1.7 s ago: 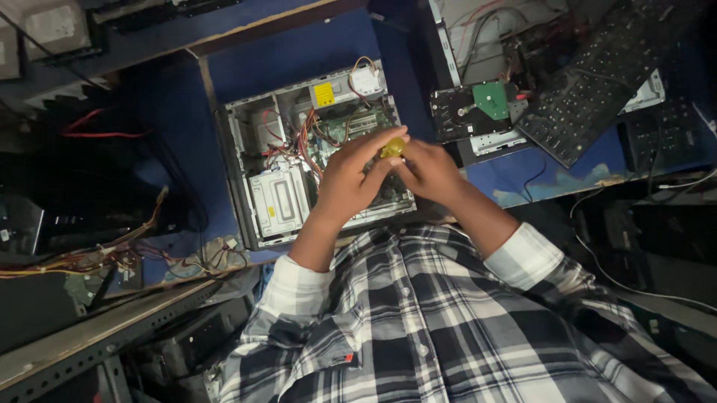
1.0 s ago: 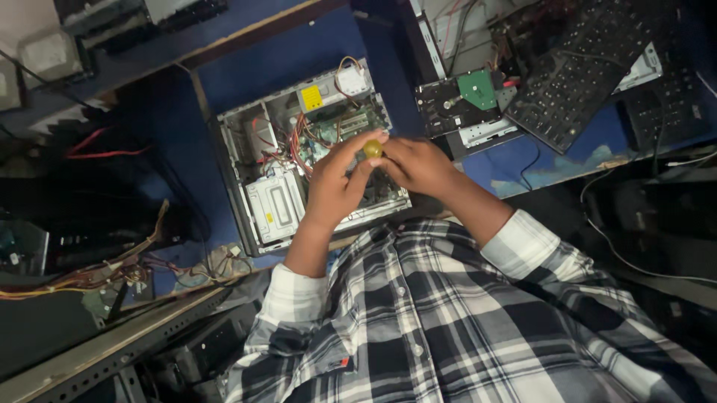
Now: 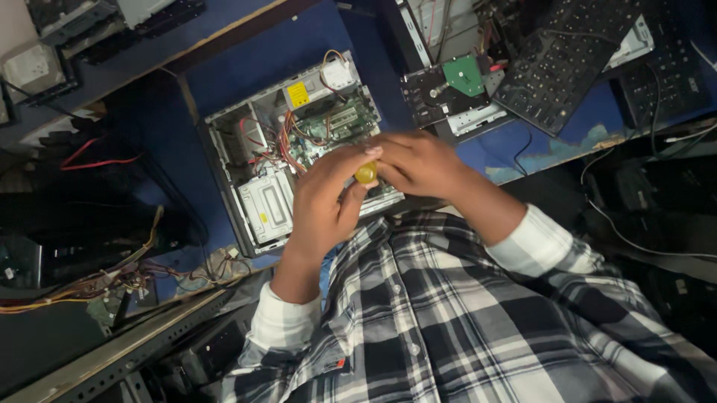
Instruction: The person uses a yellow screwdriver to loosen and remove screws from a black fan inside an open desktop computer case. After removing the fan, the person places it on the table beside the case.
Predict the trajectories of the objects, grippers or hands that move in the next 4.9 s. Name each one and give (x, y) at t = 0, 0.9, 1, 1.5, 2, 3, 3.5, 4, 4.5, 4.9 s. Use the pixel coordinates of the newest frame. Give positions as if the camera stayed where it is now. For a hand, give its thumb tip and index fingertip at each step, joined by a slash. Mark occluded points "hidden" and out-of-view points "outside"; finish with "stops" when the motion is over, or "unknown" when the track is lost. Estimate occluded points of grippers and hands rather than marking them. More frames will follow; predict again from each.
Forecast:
yellow screwdriver: (366, 174) (352, 154) (352, 154) (334, 152) (334, 142) (344, 151) (332, 142) (323, 151) hidden hidden
left hand: (364, 180)/(374, 150) (357, 161)/(353, 137) (357, 160)/(353, 137) (345, 158)/(334, 140) (342, 149)/(330, 124) (358, 147)/(345, 124) (349, 148)/(331, 135) (338, 151)/(334, 141) (345, 154)/(339, 141) (350, 161)/(348, 149)
right hand: (375, 167)/(364, 150) (360, 165)/(350, 144) (358, 164)/(350, 144) (347, 163)/(340, 152) (346, 158)/(334, 141) (361, 156)/(339, 148) (348, 147)/(327, 118) (297, 152)/(302, 146) (307, 140)/(343, 150) (309, 133)/(337, 149)

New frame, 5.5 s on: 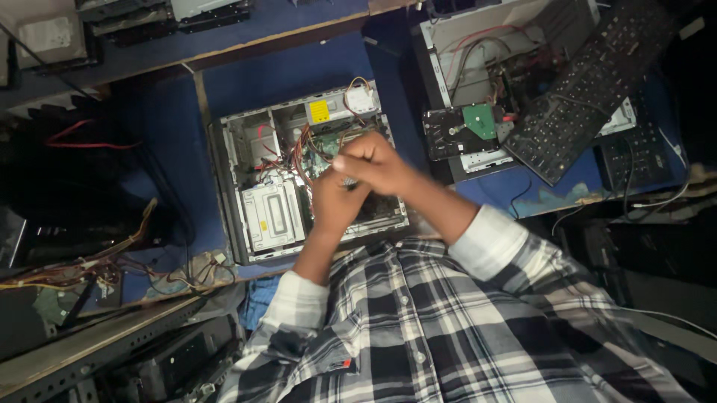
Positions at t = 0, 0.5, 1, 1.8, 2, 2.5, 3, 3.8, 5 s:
yellow screwdriver: hidden (359, 156) hidden hidden hidden (377, 143) (376, 139) (375, 134) (371, 135)
left hand: (367, 178)/(361, 169) (359, 174)/(356, 166) (366, 174)/(358, 165) (365, 170)/(349, 154) (368, 167)/(355, 154) (373, 157)/(366, 148) (399, 152)/(393, 140) (375, 153)/(372, 145) (377, 160)/(371, 148)
right hand: (337, 159)/(362, 174) (336, 166)/(352, 150) (339, 132)/(366, 157) (331, 149)/(350, 166) (336, 135)/(364, 155) (351, 140)/(368, 148) (381, 108)/(395, 136) (351, 130)/(366, 141) (343, 131)/(361, 142)

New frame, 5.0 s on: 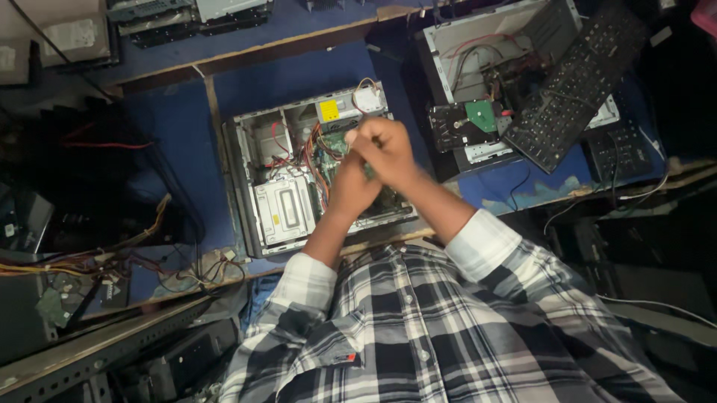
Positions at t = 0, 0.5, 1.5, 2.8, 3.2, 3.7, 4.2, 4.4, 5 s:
yellow screwdriver: (375, 143) (377, 154) (366, 161) (370, 160) hidden hidden hidden hidden hidden
right hand: (349, 138)/(366, 149) (352, 160)/(367, 144) (341, 157)/(355, 163) (365, 171)/(369, 153) (369, 168)/(382, 153) (373, 171)/(377, 155) (370, 169)/(365, 156) (373, 177)/(359, 158) (369, 172)/(370, 151)

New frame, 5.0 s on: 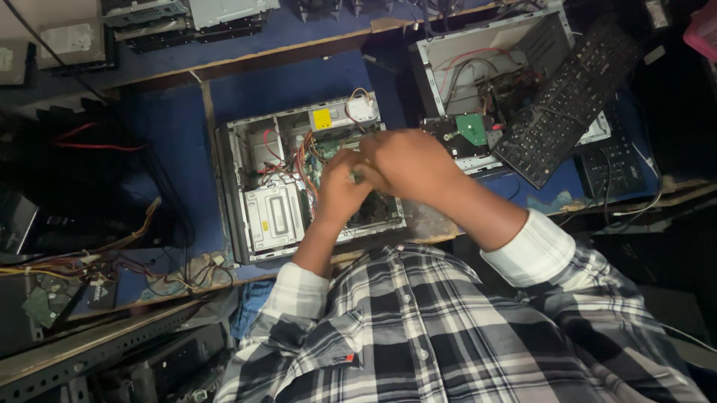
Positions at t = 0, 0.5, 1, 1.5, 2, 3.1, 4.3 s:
black CPU fan with heatsink: (373, 207) (373, 207) (373, 207) (373, 207) (373, 207) (373, 207) (325, 200)
left hand: (374, 177)/(369, 160) (373, 178)/(364, 156) (373, 178)/(368, 162) (363, 183)/(362, 170) (362, 187)/(361, 181) (369, 188)/(366, 171) (326, 225)/(321, 180)
right hand: (366, 175)/(368, 154) (366, 172)/(361, 158) (373, 182)/(358, 160) (369, 189)/(356, 166) (363, 182)/(363, 163) (359, 171)/(362, 145) (463, 249)/(469, 248)

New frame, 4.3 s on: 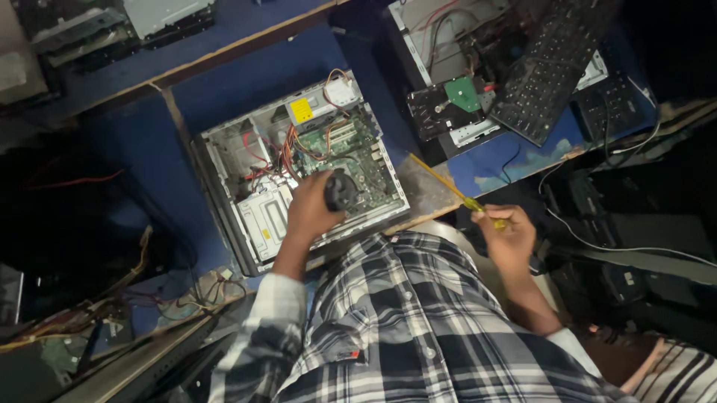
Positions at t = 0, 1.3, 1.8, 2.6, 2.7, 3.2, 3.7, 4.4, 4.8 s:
yellow screwdriver: (459, 195) (402, 162) (386, 159) stops
black CPU fan with heatsink: (339, 191) (316, 205) (319, 204) (302, 189) (277, 154) (314, 194) (333, 204) (321, 202) (327, 198)
left hand: (343, 214)/(329, 171) (334, 222)/(298, 200) (331, 222)/(301, 200) (322, 208)/(278, 184) (300, 192)/(247, 167) (313, 212)/(287, 186) (313, 228)/(319, 187) (317, 225)/(292, 181) (337, 221)/(302, 183)
right hand: (483, 215)/(489, 213) (418, 197)/(419, 191) (390, 209)/(407, 199) (391, 210)/(403, 196) (392, 213)/(403, 198) (392, 205)/(402, 183) (379, 232)/(363, 182) (380, 237)/(368, 186) (398, 230)/(393, 218)

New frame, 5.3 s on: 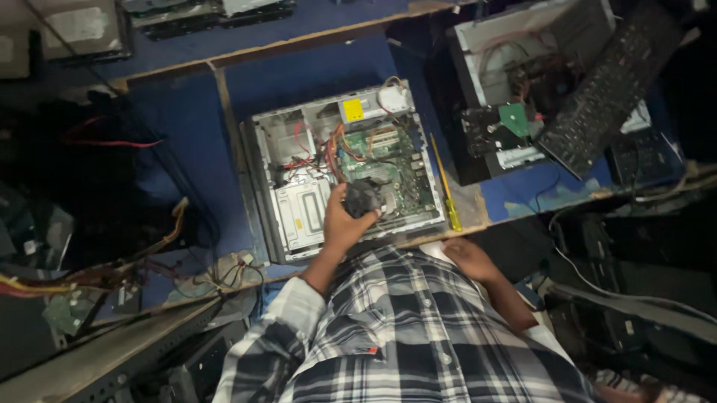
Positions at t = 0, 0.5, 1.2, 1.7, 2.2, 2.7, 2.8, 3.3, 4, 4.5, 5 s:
black CPU fan with heatsink: (363, 198) (360, 200) (360, 194) (366, 197) (368, 198) (372, 192) (376, 190) (398, 191) (382, 188) (379, 179) (386, 176)
left hand: (378, 213)/(346, 185) (374, 213)/(340, 187) (373, 209)/(340, 184) (376, 215)/(346, 187) (376, 215)/(350, 186) (380, 209)/(357, 181) (385, 210)/(360, 181) (407, 208)/(383, 179) (396, 200)/(367, 174) (390, 192)/(362, 172) (394, 191)/(367, 168)
right hand: (443, 248)/(442, 247) (413, 210)/(417, 191) (398, 208)/(397, 188) (395, 210)/(392, 191) (395, 209)/(394, 190) (401, 198)/(408, 181) (405, 197)/(414, 178) (427, 196)/(434, 174) (424, 190)/(430, 165) stops

